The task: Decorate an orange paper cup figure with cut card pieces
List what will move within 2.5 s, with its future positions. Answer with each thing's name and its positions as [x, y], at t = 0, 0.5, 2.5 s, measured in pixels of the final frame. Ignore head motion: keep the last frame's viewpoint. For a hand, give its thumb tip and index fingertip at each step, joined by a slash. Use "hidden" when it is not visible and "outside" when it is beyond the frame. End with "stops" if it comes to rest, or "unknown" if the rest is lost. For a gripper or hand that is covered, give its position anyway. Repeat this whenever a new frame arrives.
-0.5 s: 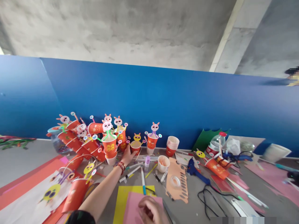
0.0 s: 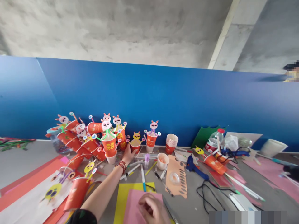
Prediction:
orange paper cup with yellow bunny figure: [78, 192] [78, 192] [101, 196]
right hand: [140, 206]/[140, 207] [142, 205]/[140, 207] [155, 201]/[155, 200]

